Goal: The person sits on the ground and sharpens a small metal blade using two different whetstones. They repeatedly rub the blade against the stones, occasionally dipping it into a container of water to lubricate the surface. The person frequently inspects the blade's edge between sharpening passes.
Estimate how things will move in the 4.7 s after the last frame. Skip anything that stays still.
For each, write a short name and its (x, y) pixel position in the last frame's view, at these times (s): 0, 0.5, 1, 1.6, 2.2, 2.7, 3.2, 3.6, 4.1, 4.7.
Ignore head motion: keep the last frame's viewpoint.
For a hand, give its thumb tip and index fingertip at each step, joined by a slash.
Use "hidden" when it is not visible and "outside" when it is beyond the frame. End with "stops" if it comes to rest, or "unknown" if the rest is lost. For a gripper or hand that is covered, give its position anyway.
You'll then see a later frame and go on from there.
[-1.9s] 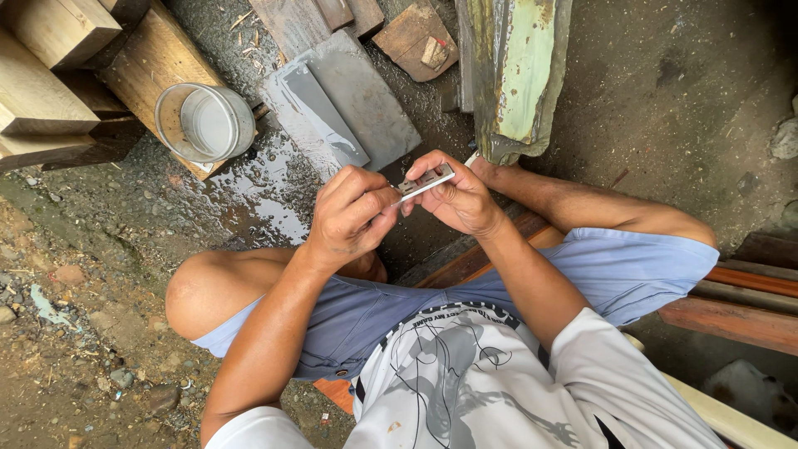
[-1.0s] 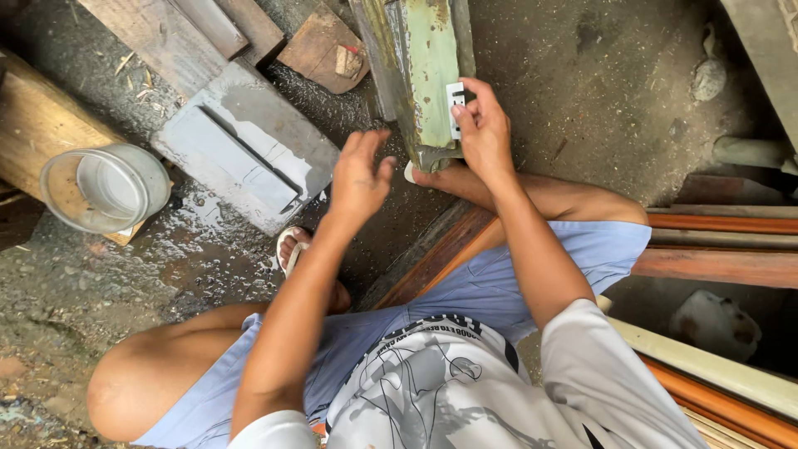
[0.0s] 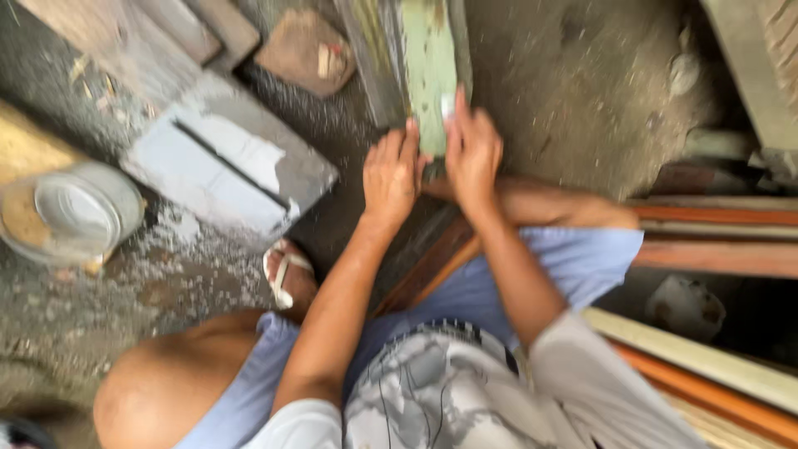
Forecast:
small slotted metal blade: (449, 109) (452, 98) (444, 22) (440, 31) (455, 148) (448, 89) (452, 117) (445, 134) (436, 28) (451, 126)
right hand: (452, 105)/(460, 73) (454, 103)/(461, 72) (452, 78)/(462, 42) (448, 66)/(453, 49) (457, 124)/(466, 94) (450, 117)/(459, 83) (454, 128)/(460, 90) (450, 120)/(456, 84) (450, 78)/(457, 40) (454, 121)/(463, 87)

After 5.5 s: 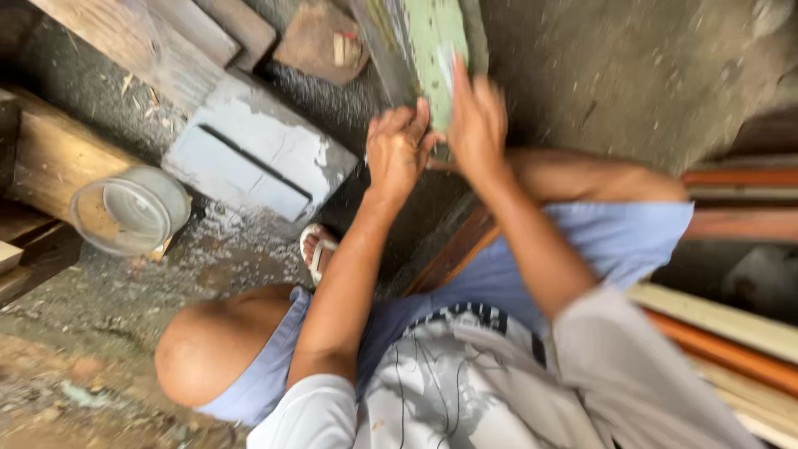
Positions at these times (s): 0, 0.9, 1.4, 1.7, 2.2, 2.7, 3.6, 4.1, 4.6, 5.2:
small slotted metal blade: (446, 67) (447, 42) (457, 101) (454, 94) (435, 9) outside (389, 277) (279, 281) hidden hidden
left hand: (435, 129)/(419, 92) (437, 128)/(420, 95) (435, 123)/(419, 86) (432, 117)/(415, 84) (432, 116)/(414, 84) (438, 127)/(419, 90) (359, 268)/(351, 255) (265, 339)/(262, 338) (232, 378)/(224, 376) (210, 365)/(205, 363)
right hand: (451, 83)/(451, 43) (461, 86)/(460, 43) (462, 93)/(460, 52) (455, 88)/(455, 48) (450, 57)/(449, 17) (444, 16)/outside (422, 274)/(377, 281) (257, 280)/(256, 271) (182, 209)/(162, 196) (174, 217)/(162, 216)

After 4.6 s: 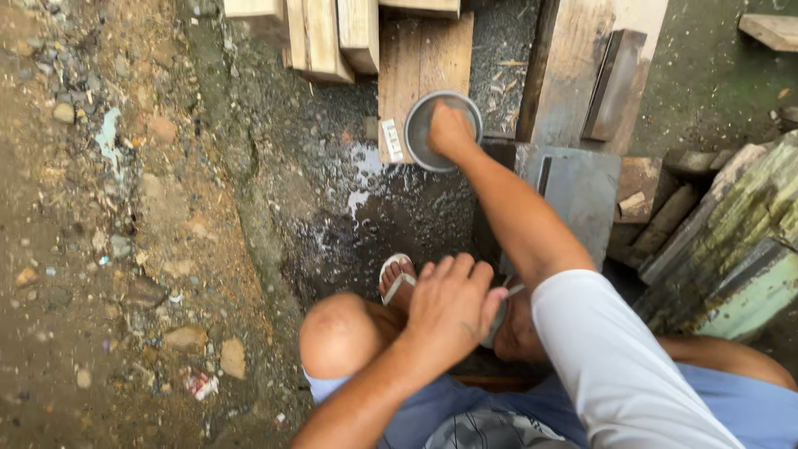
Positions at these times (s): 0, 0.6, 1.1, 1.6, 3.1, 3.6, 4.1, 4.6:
clear plastic water container: (443, 130) (443, 130) (443, 130) (471, 112) outside outside (722, 208) (760, 181)
gray rectangular whetstone: (529, 181) (529, 181) (529, 181) (529, 181) (533, 179) (541, 180) (551, 177) (565, 157)
left hand: (505, 306)/(488, 296) (522, 283)/(507, 276) (447, 236)/(440, 238) (375, 193)/(375, 197) (554, 193)/(510, 164) (550, 186)/(520, 170) (561, 169)/(559, 160) (576, 162)/(579, 152)
right hand: (433, 140)/(436, 120) (422, 137)/(413, 126) (513, 139)/(519, 107) (454, 160)/(456, 144) outside outside (700, 277)/(710, 244) (685, 216)/(694, 187)

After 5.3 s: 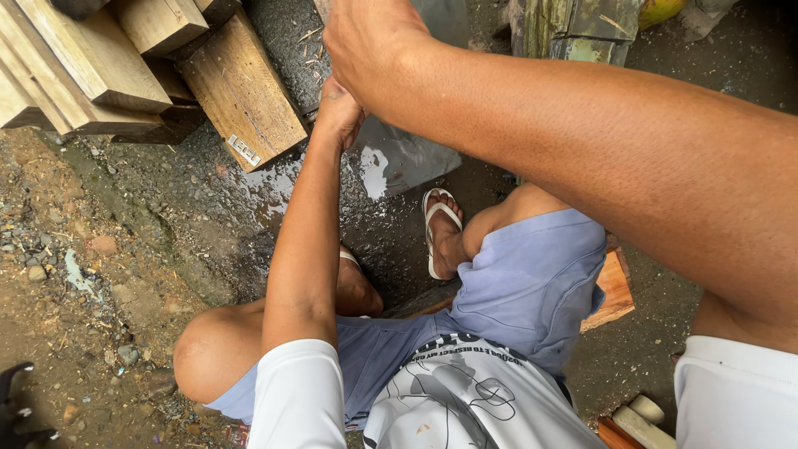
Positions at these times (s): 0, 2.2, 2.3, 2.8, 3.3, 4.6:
small slotted metal blade: hidden hidden hidden hidden (494, 70) (266, 122)
small slotted metal blade: (243, 150) (243, 150) (243, 150) (243, 150) (243, 150) (244, 178)
clear plastic water container: (439, 22) hidden hidden (389, 11) (419, 48) (220, 103)
gray rectangular whetstone: hidden (367, 92) (367, 107) (363, 122) (375, 126) (351, 168)
left hand: (370, 76)/(363, 66) (386, 86)/(347, 77) (386, 95)/(346, 96) (383, 112)/(346, 112) (388, 116)/(334, 107) (261, 183)/(252, 195)
right hand: (397, 85)/(394, 57) (446, 51)/(425, 25) (447, 55)/(430, 33) (441, 38)/(450, 29) (472, 92)/(490, 67) (257, 123)/(234, 101)

